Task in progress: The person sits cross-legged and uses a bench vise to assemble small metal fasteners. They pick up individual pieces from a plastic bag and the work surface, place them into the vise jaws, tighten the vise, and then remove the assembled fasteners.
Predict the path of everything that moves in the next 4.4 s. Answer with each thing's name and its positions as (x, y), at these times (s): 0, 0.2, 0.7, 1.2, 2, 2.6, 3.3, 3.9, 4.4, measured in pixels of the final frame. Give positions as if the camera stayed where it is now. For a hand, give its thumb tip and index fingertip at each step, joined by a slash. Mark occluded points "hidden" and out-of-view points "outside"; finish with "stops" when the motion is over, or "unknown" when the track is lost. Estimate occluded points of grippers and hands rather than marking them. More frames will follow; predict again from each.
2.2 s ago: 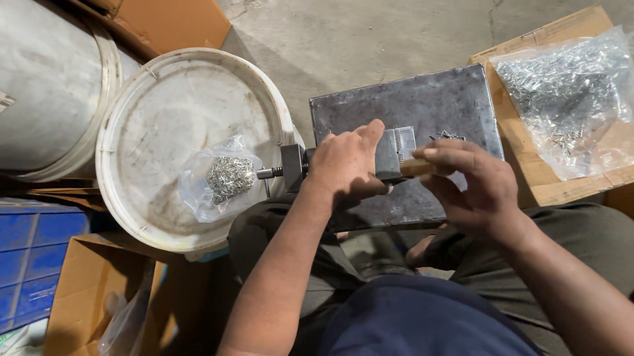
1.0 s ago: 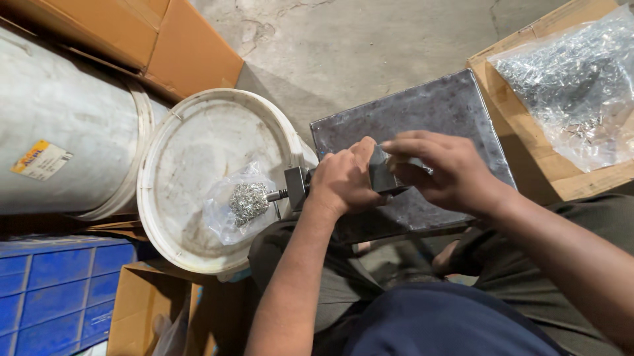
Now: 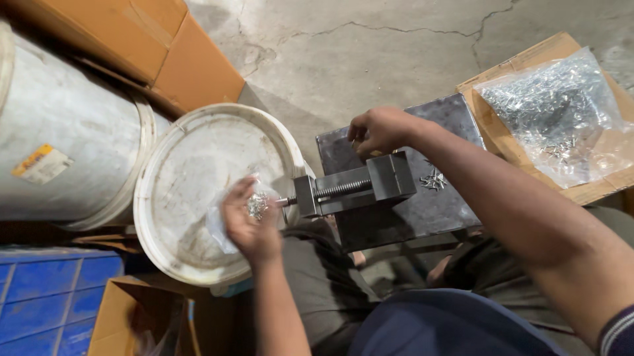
brass hexagonal bar: (357, 144) (370, 151) stops
bunch of small metal pins: (395, 175) (395, 175) (395, 175) (395, 175) (395, 175) (395, 175) (402, 198) (407, 216) (405, 217)
left hand: (275, 185)/(245, 173) (227, 172)/(241, 169) (232, 171)/(259, 156) (225, 183)/(263, 169) (274, 173)/(293, 181) (284, 199)/(272, 189) (399, 197)/(422, 195) (403, 199)/(431, 194) (411, 197)/(422, 200)
right hand: (348, 156)/(340, 138) (340, 133)/(343, 118) (351, 205)/(347, 156) (350, 194)/(350, 155) (399, 197)/(420, 111) (452, 231)/(469, 176) (409, 213)/(392, 148) (427, 246)/(414, 186) (471, 204)/(480, 164)

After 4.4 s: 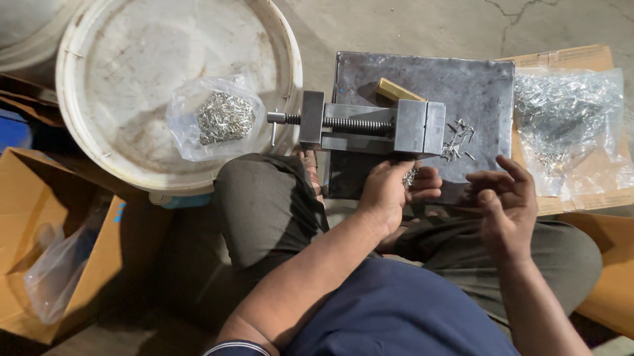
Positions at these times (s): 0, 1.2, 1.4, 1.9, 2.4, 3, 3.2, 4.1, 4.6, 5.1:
steel screw vise: (369, 126) (369, 126) (369, 126) (369, 126) (369, 126) (363, 127) (361, 128) (353, 130) (358, 130) (359, 128)
left hand: (410, 159)/(419, 165) (221, 103)/(225, 116) (211, 98)/(212, 102) (217, 74)/(210, 93) (203, 86)/(193, 61) (250, 77)/(274, 99) (229, 82)/(267, 100) (280, 77)/(279, 86) (256, 79)/(256, 85) (343, 186)/(332, 180)
right hand: (478, 183)/(500, 147) (450, 169)/(455, 147) unknown

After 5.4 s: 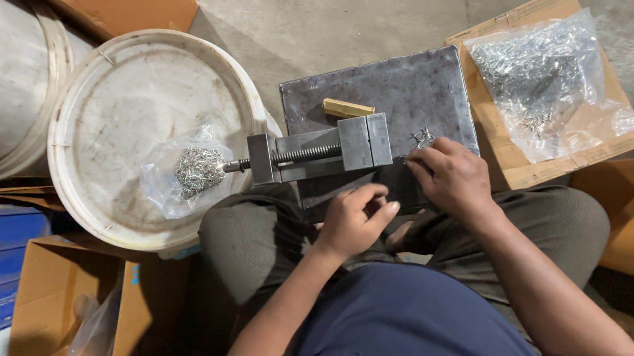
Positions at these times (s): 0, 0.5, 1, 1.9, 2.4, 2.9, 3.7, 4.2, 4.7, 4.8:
steel screw vise: (318, 151) (318, 151) (336, 144) (324, 149) (324, 149) (323, 150) (333, 148) (335, 147) (341, 144) (340, 143)
left hand: (393, 204)/(385, 192) (410, 197)/(403, 184) (229, 141)/(240, 135) (234, 138)/(238, 132) (222, 143)/(242, 160) (230, 154)/(240, 160) (237, 160)/(230, 156) (240, 155)/(229, 152) (244, 136)/(240, 130) (245, 138)/(239, 128)
right hand: (410, 165)/(414, 158) (424, 163)/(426, 156) (424, 156)/(426, 154) (422, 165)/(424, 158) (424, 164)/(425, 157) (424, 164)/(424, 155) (396, 145)/(392, 133) (392, 142)/(377, 132) (401, 149)/(393, 133) (400, 153)/(397, 139)

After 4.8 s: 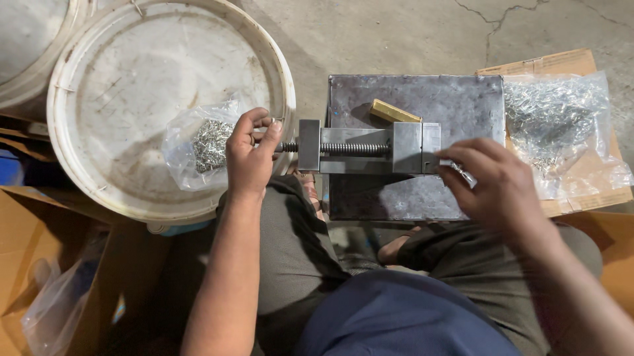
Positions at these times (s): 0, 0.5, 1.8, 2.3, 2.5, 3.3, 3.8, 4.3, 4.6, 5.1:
left hand: (278, 124)/(272, 113) (276, 125)/(266, 114) (270, 124)/(265, 115) (271, 124)/(267, 118) (270, 124)/(266, 118) (408, 233)/(400, 220) (435, 209)/(425, 196) (450, 195)/(442, 192) (444, 194)/(442, 196) (441, 199)/(439, 204)
right hand: (438, 168)/(439, 155) (426, 166)/(430, 156) (435, 159)/(446, 152) (432, 170)/(434, 160) (439, 169)/(441, 156) (437, 186)/(442, 175) (444, 181)/(449, 176) (448, 194)/(453, 187) (449, 200)/(456, 191) (466, 189)/(469, 180)

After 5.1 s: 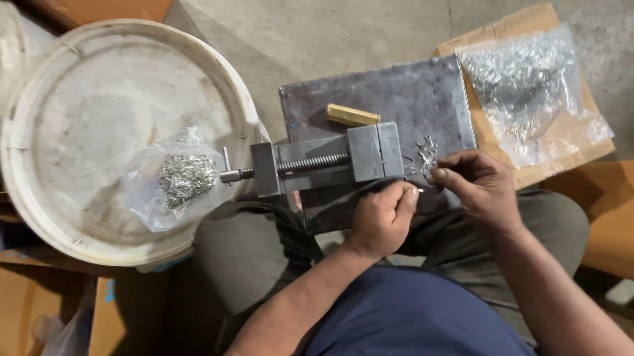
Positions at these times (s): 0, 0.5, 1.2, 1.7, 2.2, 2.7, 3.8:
small metal pin: (419, 190) (407, 176) (409, 177) (407, 178) (409, 178) (408, 178) (440, 228)
small metal pin: (435, 168) (406, 123) (409, 131) (410, 138) (402, 129) (403, 127) hidden
left hand: (415, 191)/(415, 196) (424, 194)/(423, 196) (429, 195)/(428, 199) (424, 199)/(426, 205) (431, 202)/(431, 205) (430, 201)/(431, 204) (436, 227)/(433, 229)
right hand: (441, 173)/(443, 163) (416, 130)/(415, 123) (434, 133)/(430, 123) (418, 147)/(416, 135) (408, 127)/(409, 127) (411, 125)/(411, 130) (442, 121)/(440, 110)

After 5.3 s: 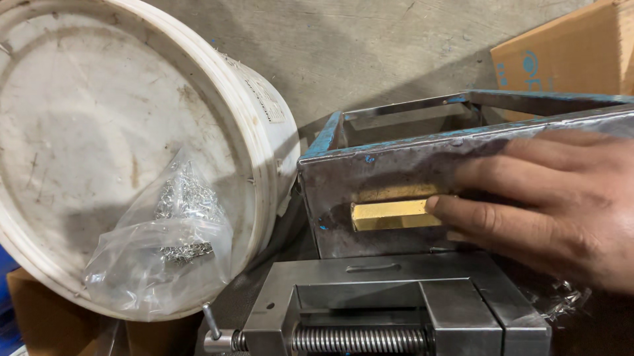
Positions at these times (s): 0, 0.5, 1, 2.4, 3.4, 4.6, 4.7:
steel screw vise: (396, 321) (396, 321) (396, 321) (396, 321) (396, 321) (376, 230) (380, 244)
right hand: (469, 249)/(441, 212) (525, 259)/(448, 247) (565, 261)/(507, 224) (516, 338)/(520, 329) (570, 291)/(562, 266) (569, 274)/(567, 260) (572, 281)/(576, 267)

